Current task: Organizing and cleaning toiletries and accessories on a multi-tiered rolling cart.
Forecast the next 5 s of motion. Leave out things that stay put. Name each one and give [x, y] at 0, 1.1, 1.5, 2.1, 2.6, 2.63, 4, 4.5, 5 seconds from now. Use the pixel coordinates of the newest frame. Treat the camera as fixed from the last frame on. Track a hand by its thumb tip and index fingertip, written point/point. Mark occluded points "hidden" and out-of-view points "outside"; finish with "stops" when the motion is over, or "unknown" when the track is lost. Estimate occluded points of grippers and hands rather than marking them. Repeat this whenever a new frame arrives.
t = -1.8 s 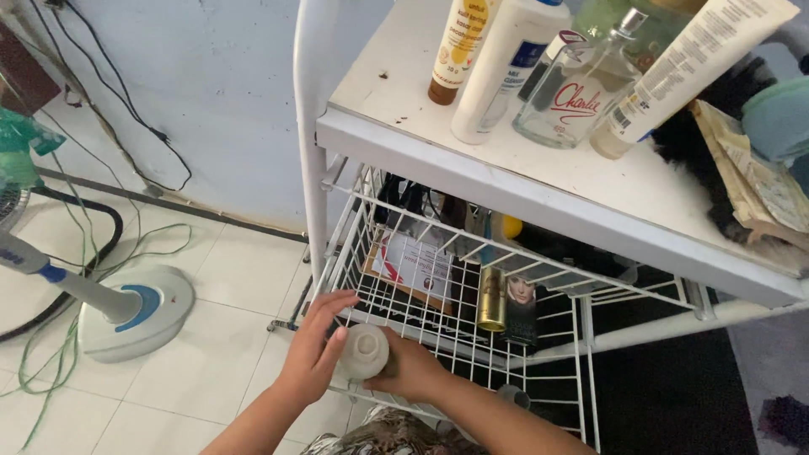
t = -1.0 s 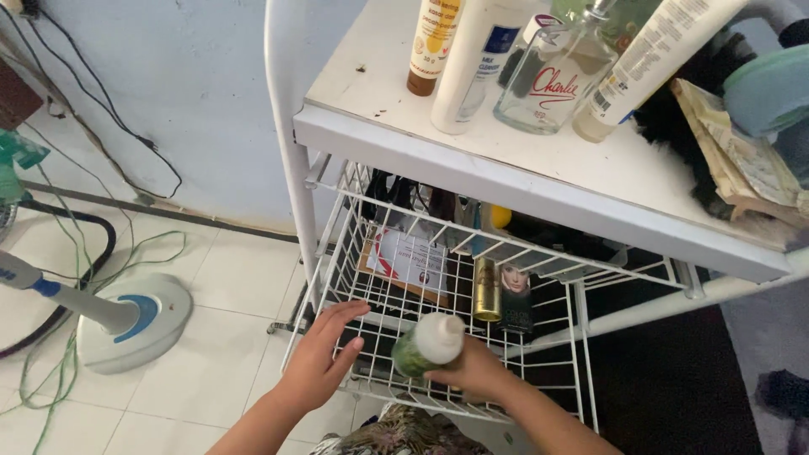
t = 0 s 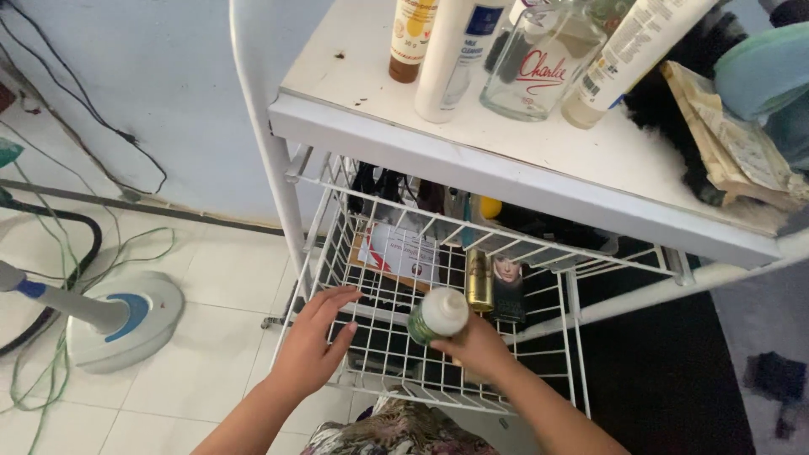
green-labelled alcohol bottle: [435, 317] [367, 239] [362, 233] [360, 232] [365, 233] [366, 233] [376, 270] [425, 281] [440, 288]
yellow cleaning cloth: [470, 373] [398, 291] [397, 276] [393, 272] [399, 268] [399, 267] [407, 315] [441, 294] [474, 274]
left hand: [352, 328]/[356, 295] [335, 335]/[338, 305] [335, 331]/[339, 303] [336, 333]/[340, 309] [336, 336]/[339, 313] [337, 336]/[340, 312] stops
right hand: [431, 349]/[444, 316] [366, 251]/[385, 245] [366, 231]/[384, 229] [361, 230]/[377, 223] [364, 233]/[378, 228] [365, 235]/[379, 231] [376, 264]/[396, 263] [420, 277]/[450, 248] [456, 244]/[464, 247]

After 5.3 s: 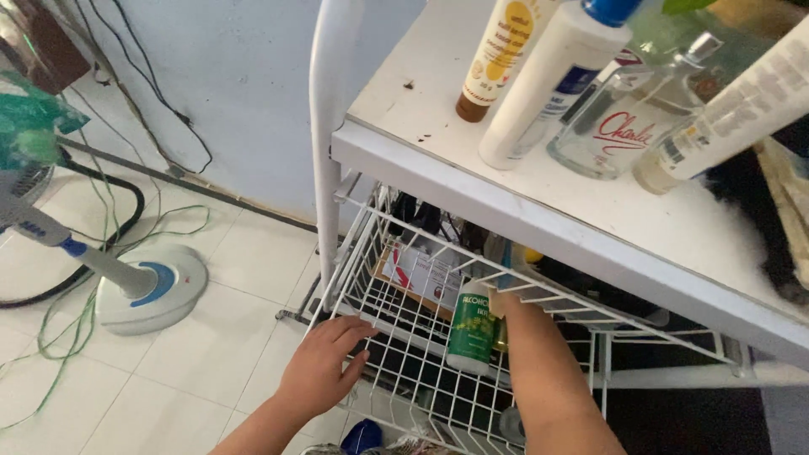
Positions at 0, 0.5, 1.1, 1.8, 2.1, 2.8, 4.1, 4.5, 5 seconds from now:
large white tube with yellow and blue label: [733, 111] [733, 111] [733, 111] [733, 111] [733, 111] [733, 111] [452, 364] [467, 407] [424, 328]
yellow cleaning cloth: [498, 305] [497, 309] [503, 316] [508, 331] [519, 346] outside [459, 439] [523, 412] [517, 422]
left hand: [363, 356]/[371, 332] [363, 357]/[371, 335] [364, 359]/[372, 336] [365, 364]/[373, 342] [366, 364]/[375, 340] [366, 367]/[375, 343] [426, 402]/[433, 356] [436, 445]/[448, 402] [422, 331]/[429, 339]
right hand: [476, 261]/[487, 261] [475, 305]/[491, 298] [473, 277]/[493, 266] [485, 282]/[493, 275] [494, 300]/[500, 299] outside [459, 375]/[459, 347] [482, 431]/[477, 372] [491, 396]/[503, 342]

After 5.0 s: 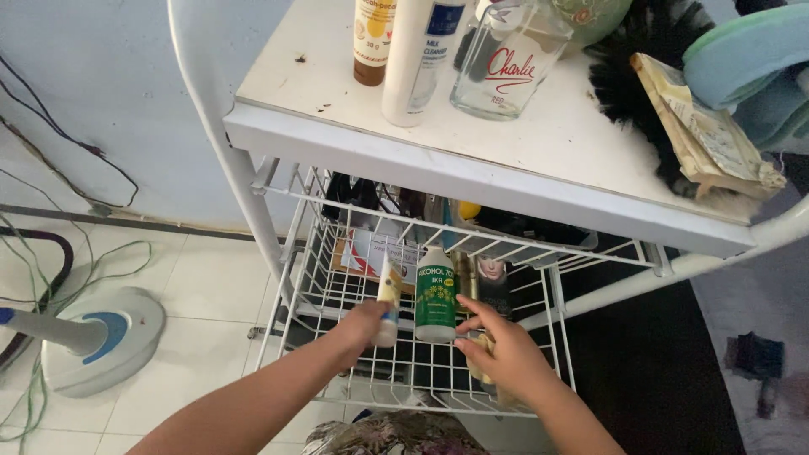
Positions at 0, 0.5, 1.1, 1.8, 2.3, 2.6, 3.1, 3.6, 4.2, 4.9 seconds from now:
green-labelled alcohol bottle: [435, 296] [435, 296] [436, 282] [435, 275] stops
large white tube with yellow and blue label: [388, 301] [406, 274] [408, 277] [406, 264] [405, 262] [404, 263] [404, 261] [404, 269] stops
Charlie glass perfume bottle: [508, 64] [508, 64] [508, 64] [508, 64] [508, 64] [513, 60] [550, 67] [452, 353] [485, 334] [479, 333]
yellow cleaning cloth: [482, 360] hidden hidden [473, 350] [585, 107] [565, 135] [591, 157] [513, 378] [536, 371] [518, 372]
left hand: [388, 304]/[397, 311] [406, 289]/[396, 287] [416, 317]/[392, 263] [412, 301]/[401, 256] [417, 317]/[419, 267] [409, 308]/[400, 269] [416, 304]/[411, 264] [419, 288]/[424, 293] [436, 319]/[434, 310] [434, 327]/[427, 316]
right hand: [455, 343]/[458, 293] [439, 365]/[444, 304] [441, 327]/[444, 278] [428, 327]/[416, 312] [544, 19]/outside [523, 70]/[568, 6] [566, 78]/[617, 33] [469, 356]/[466, 318] [490, 329]/[494, 306] [463, 335]/[498, 317]

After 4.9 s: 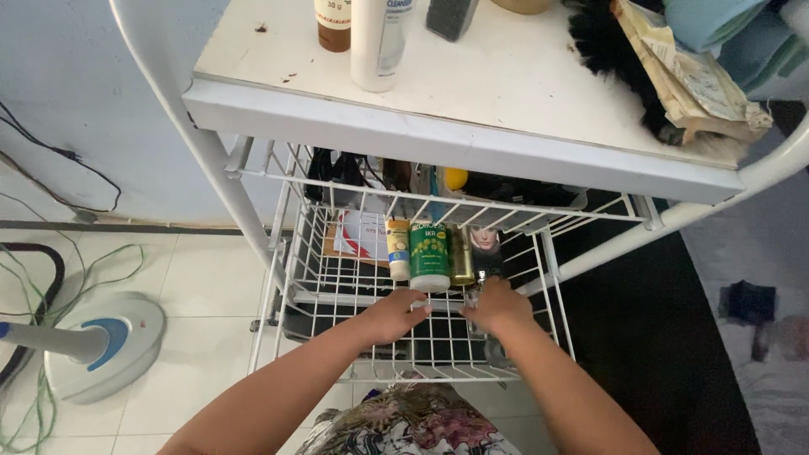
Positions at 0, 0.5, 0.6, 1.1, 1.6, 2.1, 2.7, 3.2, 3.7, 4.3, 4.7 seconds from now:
Charlie glass perfume bottle: [477, 312] [477, 307] [477, 307] [462, 334] [456, 330] [461, 345] stops
white milk cleanser bottle with blue cap: [382, 35] [382, 35] [382, 35] [382, 35] [382, 35] [382, 35] [370, 36] [402, 55] [396, 287] [375, 285] [374, 257]
yellow cleaning cloth: [517, 348] [505, 350] [506, 347] [497, 358] [502, 357] [489, 291] [425, 137] [434, 150] [427, 354] [417, 378] [422, 366]
left hand: [430, 309]/[424, 299] [425, 310]/[422, 286] [423, 312]/[420, 286] [423, 314]/[415, 289] [416, 319]/[420, 292] [414, 277]/[425, 243] [399, 259]/[408, 220] [390, 254]/[394, 219] [358, 260]/[384, 262] [374, 288]/[380, 284] [384, 283]/[383, 277]
right hand: [461, 315]/[494, 296] [462, 309]/[495, 278] [463, 307]/[496, 278] [446, 330]/[473, 313] [445, 319]/[468, 297] [429, 251]/[427, 215] [339, 20]/outside [379, 75]/[428, 23] [386, 314]/[402, 287] [361, 331]/[376, 269] [383, 298]/[372, 262]

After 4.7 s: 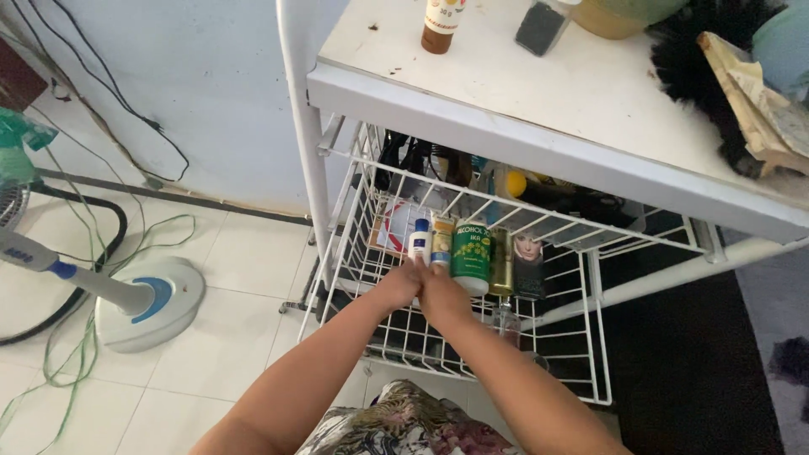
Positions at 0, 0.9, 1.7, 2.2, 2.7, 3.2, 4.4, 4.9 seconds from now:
yellow and white tube with brown cap: [441, 20] [441, 20] [469, 25] [489, 29] [449, 252] [411, 230] [405, 232] [405, 226]
small jar of dark contents with white and magenta lid: [544, 24] [544, 24] [544, 24] [544, 24] [544, 24] [544, 24] [544, 24] [510, 167]
yellow cleaning cloth: [458, 354] [478, 325] [513, 217] [560, 73] [459, 302] [476, 336] [535, 259] [522, 290]
left hand: [423, 277]/[421, 271] [429, 276]/[422, 250] [426, 265]/[420, 239] [421, 254]/[419, 232] [412, 255]/[432, 261] [412, 247]/[396, 239] [415, 260]/[404, 220] [394, 257]/[404, 228]

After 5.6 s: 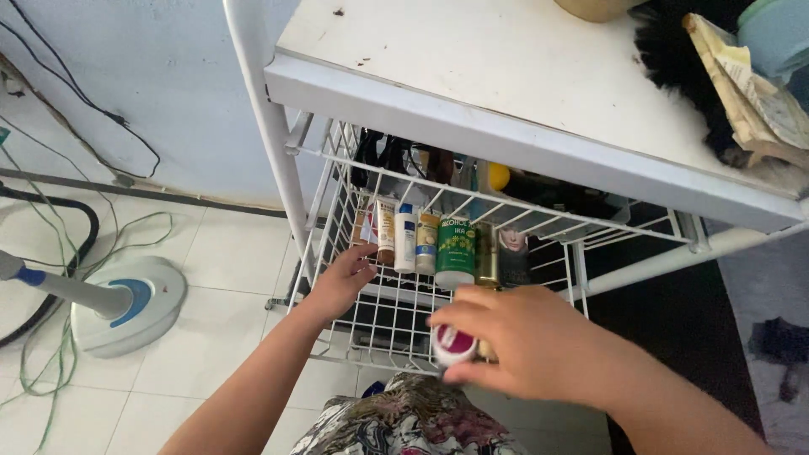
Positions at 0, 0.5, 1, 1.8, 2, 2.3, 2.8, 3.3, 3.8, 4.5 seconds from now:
small jar of dark contents with white and magenta lid: [454, 345] [522, 297] stops
worn paperback book: [746, 95] [746, 95] [746, 95] [716, 81] [720, 89] [709, 111] [528, 297] [429, 323] [432, 326] [431, 333]
yellow cleaning cloth: [487, 349] [534, 359] [567, 366] [715, 240] [725, 251] [662, 301] [576, 371] [484, 344] [484, 341] [485, 336]
left hand: [374, 269]/[375, 248] [376, 274]/[379, 254] [375, 274]/[378, 256] [375, 277]/[379, 259] [375, 277]/[379, 259] [377, 278]/[380, 258] [388, 272]/[401, 259] [410, 291]/[417, 275] [420, 318]/[423, 291] [429, 322]/[430, 300]
right hand: [455, 368]/[439, 316] [526, 307]/[525, 286] [513, 315]/[513, 286] [708, 137]/[757, 109] [698, 140]/[740, 107] [686, 180]/[726, 147] [597, 343]/[587, 327] [458, 296]/[463, 300] [466, 316]/[467, 302] [448, 321]/[453, 303]

